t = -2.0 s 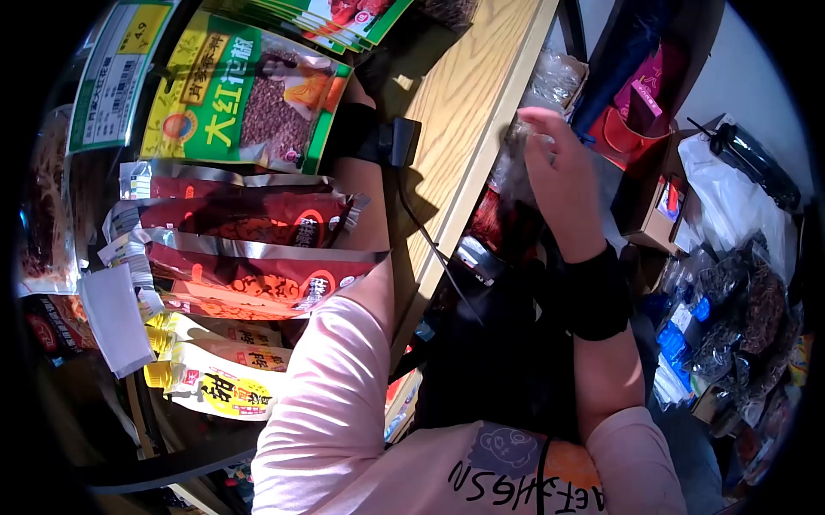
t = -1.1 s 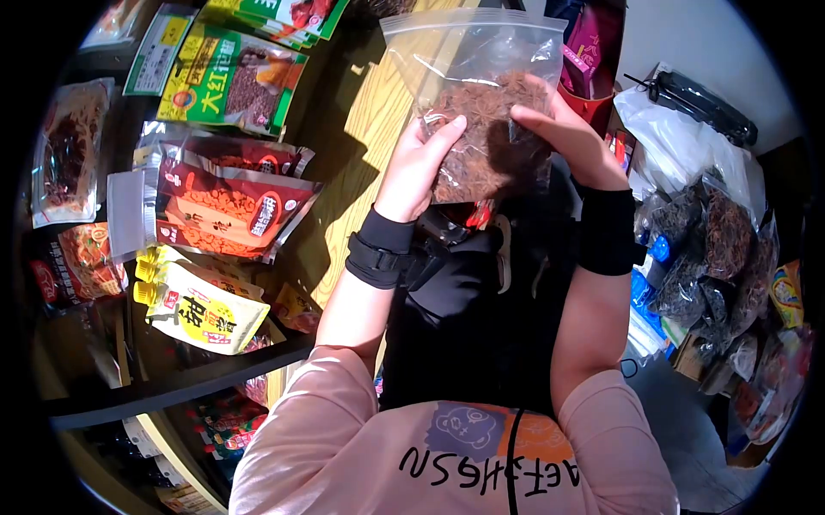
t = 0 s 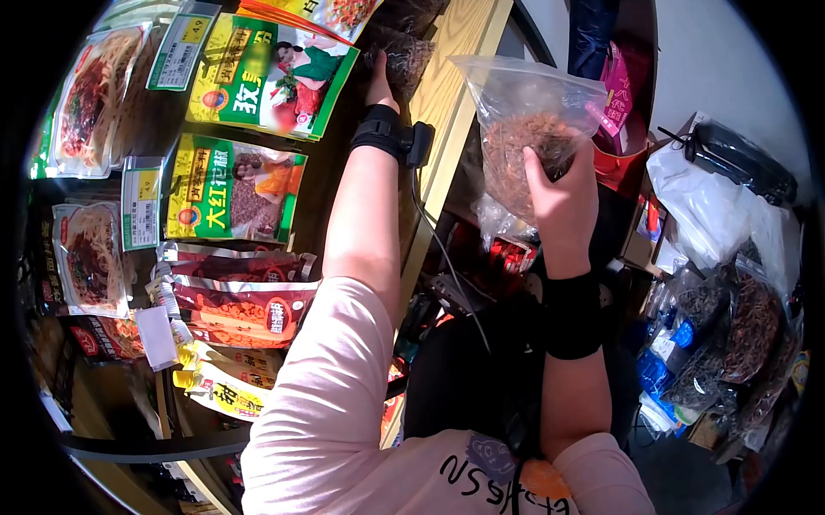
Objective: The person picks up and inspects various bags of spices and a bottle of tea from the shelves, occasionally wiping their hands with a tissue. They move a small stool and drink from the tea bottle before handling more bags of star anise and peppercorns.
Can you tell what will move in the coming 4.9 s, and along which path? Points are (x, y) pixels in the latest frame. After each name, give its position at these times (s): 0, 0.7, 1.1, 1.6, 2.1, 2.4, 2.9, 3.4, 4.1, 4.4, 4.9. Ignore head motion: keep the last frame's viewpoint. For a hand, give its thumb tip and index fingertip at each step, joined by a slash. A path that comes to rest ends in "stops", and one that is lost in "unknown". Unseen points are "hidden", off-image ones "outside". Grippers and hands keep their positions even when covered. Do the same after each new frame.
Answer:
clear zip bag of star anise: (531, 144) (492, 166) (610, 250) (682, 446) hidden hidden (758, 447) hidden hidden hidden hidden
clear zip bag of star anise: hidden hidden hidden (496, 179) (616, 406) (605, 440) (613, 494) outside (769, 411) (760, 433) (760, 433)
clear zip bag of star anise: (404, 59) (402, 59) (404, 84) (430, 194) (525, 439) (516, 471) outside outside outside outside hidden
left hand: (378, 54)/(370, 70) (383, 54)/(383, 55) (375, 80)/(395, 74) (390, 206)/(437, 179) (501, 431)/(561, 422) (521, 495)/(554, 458) (516, 513)/outside outside outside outside outside
right hand: (532, 152)/(562, 137) (535, 152)/(527, 135) (608, 195)/(527, 155) (707, 369)/(640, 310) unknown

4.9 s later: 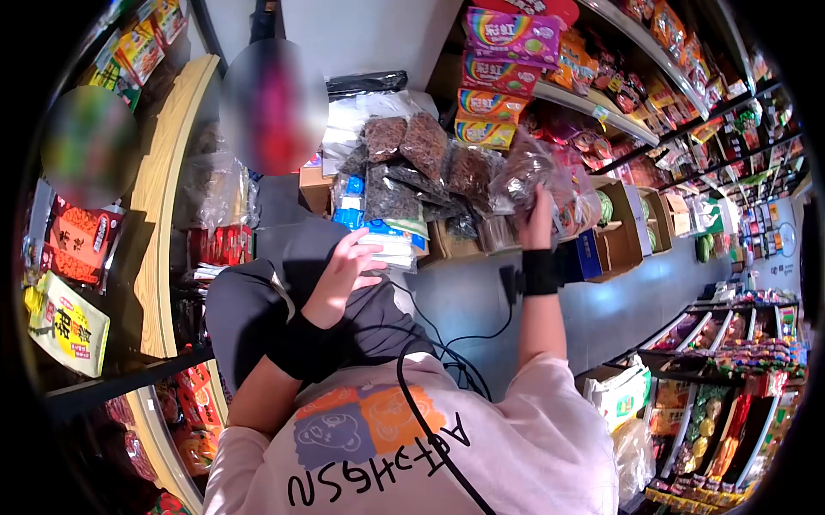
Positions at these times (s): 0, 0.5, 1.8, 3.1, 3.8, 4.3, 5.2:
clear zip bag of star anise: (525, 174) (509, 167) hidden hidden hidden hidden hidden
clear zip bag of star anise: hidden hidden hidden (234, 82) (236, 155) (248, 139) (251, 137)
left hand: (364, 254)/(367, 233) (223, 240)/(233, 222) (132, 123)/(116, 139) (163, 89)/(167, 86) (148, 79)/(132, 88) (144, 90)/(134, 97) (149, 86)/(152, 88)
right hand: (535, 190)/(534, 181) (499, 160)/(521, 149) (208, 176)/(204, 172) (251, 72)/(240, 76) (238, 153)/(245, 150) (249, 140)/(258, 137) (249, 142)/(261, 135)

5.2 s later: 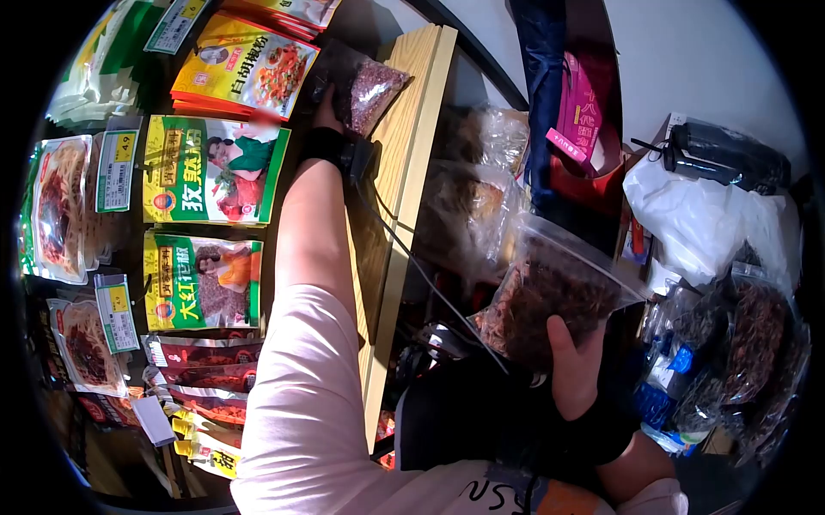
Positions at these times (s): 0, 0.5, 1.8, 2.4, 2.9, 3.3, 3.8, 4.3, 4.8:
clear zip bag of star anise: (554, 299) (531, 294) hidden hidden hidden hidden hidden hidden hidden
large full zip bag of red peppercorns: (365, 90) (384, 113) outside outside outside hidden hidden hidden hidden
left hand: (333, 85)/(343, 84) (345, 106)/(358, 99) outside outside outside outside outside stops
right hand: (547, 321)/(575, 280) (524, 321)/(556, 284) unknown

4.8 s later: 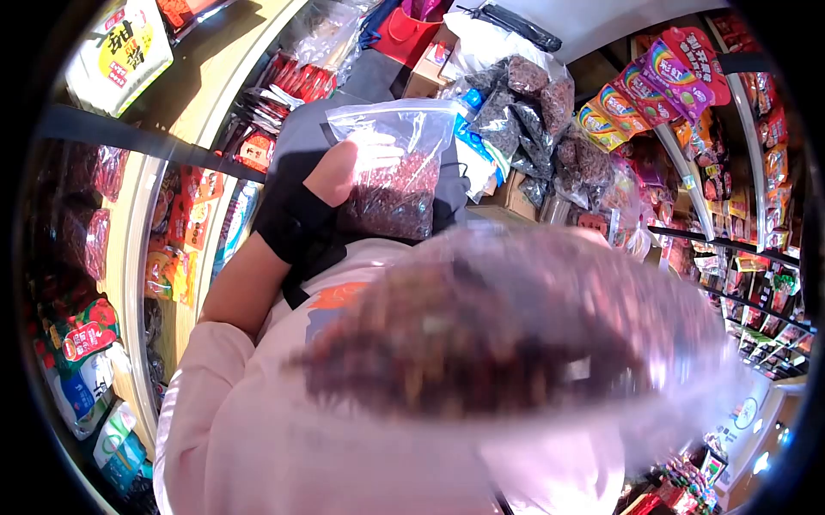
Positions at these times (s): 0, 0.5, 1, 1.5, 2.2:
large full zip bag of red peppercorns: (509, 335) (486, 147) (440, 156) (429, 150) (471, 112)
half-full zip bag of red peppercorns: (393, 175) (383, 166) (367, 187) (487, 157) (537, 194)
left hand: (369, 132)/(394, 143) (368, 114)/(401, 130) (381, 122)/(383, 113) (379, 126)/(388, 112) (430, 116)/(440, 88)
right hand: (530, 251)/(557, 195) (520, 175)/(526, 147) (472, 167)/(476, 143) (480, 181)/(483, 148) (543, 214)/(535, 196)

